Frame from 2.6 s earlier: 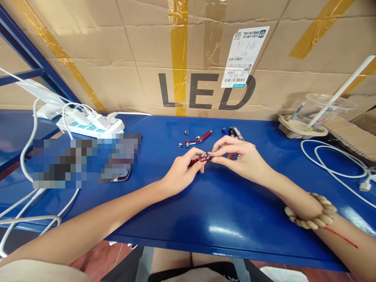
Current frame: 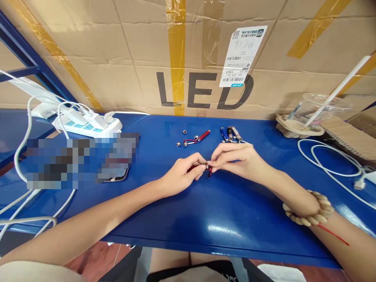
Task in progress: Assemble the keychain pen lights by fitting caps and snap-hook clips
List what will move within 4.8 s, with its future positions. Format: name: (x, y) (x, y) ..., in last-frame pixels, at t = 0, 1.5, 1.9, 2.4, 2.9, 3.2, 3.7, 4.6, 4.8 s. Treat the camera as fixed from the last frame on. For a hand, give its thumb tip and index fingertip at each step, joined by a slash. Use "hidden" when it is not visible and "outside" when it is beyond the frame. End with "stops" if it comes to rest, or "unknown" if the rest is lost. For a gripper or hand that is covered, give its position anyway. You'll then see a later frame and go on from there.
red pen light with snap hook: (200, 165) (195, 160) (198, 164) (197, 165) (196, 164) (197, 162) (194, 162) (203, 166) (211, 167)
left hand: (206, 165)/(205, 171) (202, 157)/(206, 158) (209, 163)/(204, 168) (208, 167)/(200, 169) (205, 165)/(200, 169) (204, 164)/(208, 160) (204, 162)/(206, 161) (203, 170)/(210, 158) (204, 175)/(214, 160)
right hand: (214, 167)/(212, 171) (213, 157)/(206, 158) (216, 160)/(212, 166) (208, 165)/(216, 169) (202, 165)/(214, 169) (201, 163)/(211, 168) (201, 159)/(210, 164) (199, 162)/(189, 163) (198, 165)/(192, 171)

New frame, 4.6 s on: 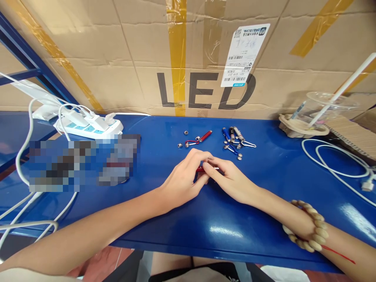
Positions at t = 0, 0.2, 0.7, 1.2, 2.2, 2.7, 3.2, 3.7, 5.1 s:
red pen light with snap hook: (206, 168) (214, 169) (205, 162) (210, 164) (210, 164) (211, 164) (207, 164) (210, 163) (209, 166)
left hand: (206, 172)/(212, 160) (207, 177)/(217, 162) (186, 151)/(188, 141) (187, 150)/(190, 144) (188, 149)/(194, 146) (189, 150)/(194, 147) (190, 151)/(195, 147) (191, 152)/(196, 149) (192, 153)/(198, 150)
right hand: (201, 165)/(191, 164) (200, 167)/(194, 173) (204, 161)/(193, 160) (201, 167)/(196, 164) (202, 165)/(197, 164) (202, 166)/(198, 165) (207, 160)/(196, 161) (202, 165)/(198, 163) (200, 172)/(197, 168)

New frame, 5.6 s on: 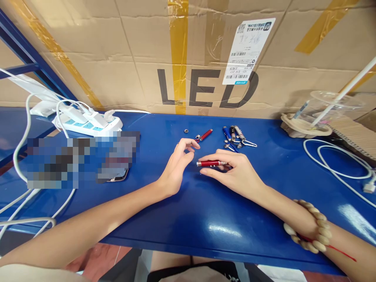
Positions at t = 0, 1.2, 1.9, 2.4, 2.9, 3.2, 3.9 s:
red pen light with snap hook: (210, 163) (204, 168) (206, 171) (206, 168) (231, 130) (249, 126) (243, 132)
right hand: (200, 170)/(197, 162) (203, 165)/(194, 167) (199, 174)/(194, 170) (202, 167)/(195, 169) (236, 129)/(226, 129) (254, 125)/(251, 122) (217, 148)/(212, 133)

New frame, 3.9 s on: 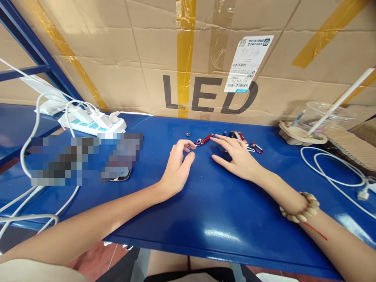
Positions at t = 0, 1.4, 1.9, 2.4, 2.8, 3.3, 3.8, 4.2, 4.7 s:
red pen light barrel: (207, 139) (212, 151) (215, 148) (215, 148) (216, 150) (208, 156) (203, 158) (202, 154) (197, 153)
left hand: (192, 153)/(197, 150) (184, 159)/(192, 148) (188, 159)/(193, 150) (187, 159)/(195, 153) (187, 156)/(196, 152) (205, 157)/(202, 155) (201, 154)/(197, 153) (204, 155)/(200, 153) (199, 157)/(205, 153)
right hand: (218, 151)/(214, 137) (217, 151)/(210, 148) (218, 151)/(209, 150) (217, 153)/(210, 148) (218, 153)/(213, 150) (210, 164)/(206, 156) (226, 148)/(228, 145) (219, 154)/(217, 152) (216, 157)/(216, 157)

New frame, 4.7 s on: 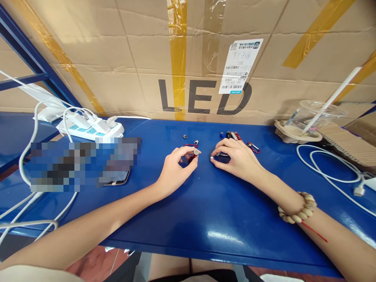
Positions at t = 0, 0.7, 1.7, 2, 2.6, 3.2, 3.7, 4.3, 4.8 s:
red pen light barrel: (192, 155) (194, 160) (193, 162) (193, 160) (194, 162) (194, 161) (193, 162) (197, 163) (196, 164)
left hand: (195, 158)/(201, 155) (199, 161)/(204, 159) (201, 163)/(204, 162) (200, 163)/(203, 162) (199, 163)/(200, 163) (199, 163)/(200, 163) (201, 163)/(200, 164) (206, 167)/(205, 163) (206, 167)/(205, 164)
right hand: (212, 158)/(213, 158) (210, 157)/(205, 157) (206, 167)/(200, 164) (212, 158)/(208, 157) (235, 143)/(233, 145) (232, 146)/(233, 148) (231, 147)/(233, 148) (207, 161)/(205, 160) (207, 164)/(205, 165)

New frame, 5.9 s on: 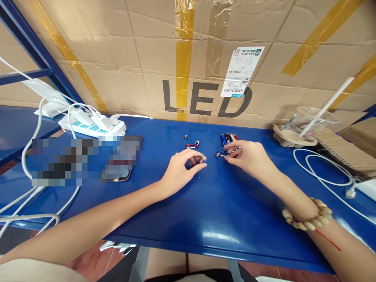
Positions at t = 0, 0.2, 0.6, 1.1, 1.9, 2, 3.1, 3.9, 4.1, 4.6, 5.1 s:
red pen light barrel: (197, 161) (196, 161) (197, 163) (197, 163) (184, 153) (184, 153) (182, 149) (190, 157) stops
red snap-hook clip with cap: (192, 146) (192, 146) (192, 146) (192, 146) (192, 146) (192, 146) (192, 147) (202, 161) (206, 160) (208, 157) (210, 160)
left hand: (206, 164)/(205, 161) (206, 163)/(208, 161) (206, 163)/(210, 166) (207, 165)/(208, 164) (185, 159)/(187, 156) (186, 159)/(188, 156) (189, 153)/(188, 150) (206, 163)/(198, 158) (208, 161)/(195, 156) (207, 161)/(197, 158) (206, 157)/(195, 157)
right hand: (227, 157)/(223, 152) (216, 156)/(214, 148) (211, 159)/(207, 146) (211, 161)/(206, 150) (212, 158)/(205, 156) (211, 159)/(205, 157) (208, 163)/(203, 163) (207, 164)/(201, 158) (206, 164)/(202, 163) (209, 164)/(206, 164) (208, 166)/(205, 160)

